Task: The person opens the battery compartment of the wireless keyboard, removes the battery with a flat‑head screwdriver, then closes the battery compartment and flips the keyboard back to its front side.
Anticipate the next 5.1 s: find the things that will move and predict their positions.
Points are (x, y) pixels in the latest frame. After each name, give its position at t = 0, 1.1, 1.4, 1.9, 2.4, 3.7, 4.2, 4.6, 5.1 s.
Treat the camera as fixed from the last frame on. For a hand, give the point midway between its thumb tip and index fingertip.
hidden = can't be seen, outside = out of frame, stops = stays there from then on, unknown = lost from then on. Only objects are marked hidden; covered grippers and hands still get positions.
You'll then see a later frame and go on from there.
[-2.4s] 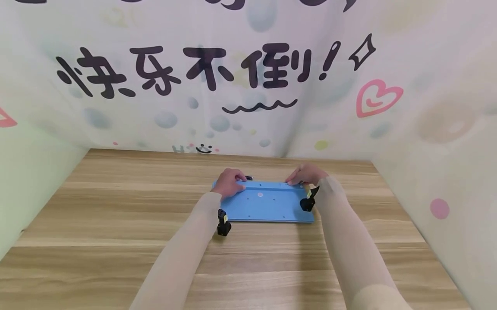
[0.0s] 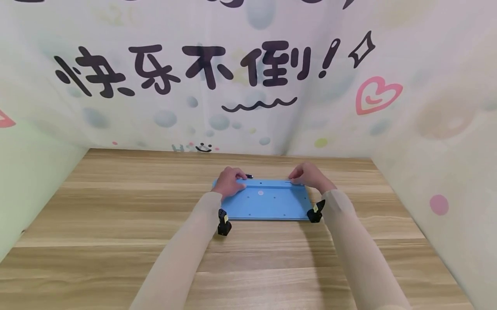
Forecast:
blue wireless keyboard with white keys: (262, 200) (262, 200) (262, 200) (262, 200) (262, 200) (262, 200) (260, 198) (260, 195) (261, 189)
left hand: (245, 182) (240, 182) (232, 182) (229, 183) (220, 187) (218, 189) (217, 188) (215, 187) (214, 183)
right hand: (290, 180) (301, 192) (302, 196) (304, 202) (302, 203) (301, 202) (301, 201) (303, 195) (304, 185)

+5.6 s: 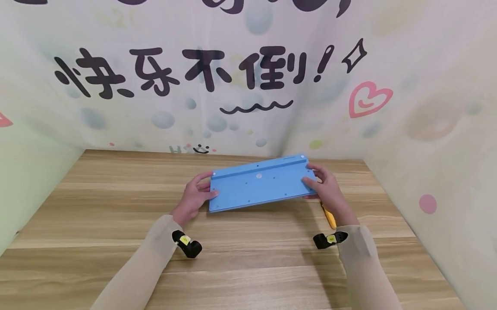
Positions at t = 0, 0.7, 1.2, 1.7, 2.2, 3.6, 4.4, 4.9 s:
blue wireless keyboard with white keys: (262, 183) (267, 175) (270, 172) (272, 170) (272, 167) (270, 160) (270, 142) (269, 135)
left hand: (215, 183) (220, 183) (223, 184) (226, 182) (229, 175) (254, 153) (265, 166) (262, 161)
right hand: (304, 171) (310, 154) (307, 147) (305, 140) (304, 135) (296, 122) (296, 109) (293, 100)

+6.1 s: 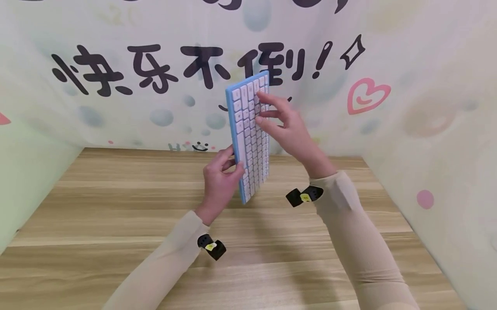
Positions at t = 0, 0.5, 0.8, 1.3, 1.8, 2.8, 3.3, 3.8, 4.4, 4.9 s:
blue wireless keyboard with white keys: (251, 138) (238, 140) (224, 135) (217, 133) (217, 135) (236, 151) (243, 166) (250, 181) (255, 197) (256, 201)
left hand: (240, 152) (231, 151) (221, 151) (211, 150) (212, 151) (186, 152) (186, 164) (196, 183) (205, 199) (207, 201)
right hand: (257, 106) (251, 135) (256, 149) (270, 160) (271, 157) (289, 158) (293, 165) (296, 177) (298, 193) (298, 197)

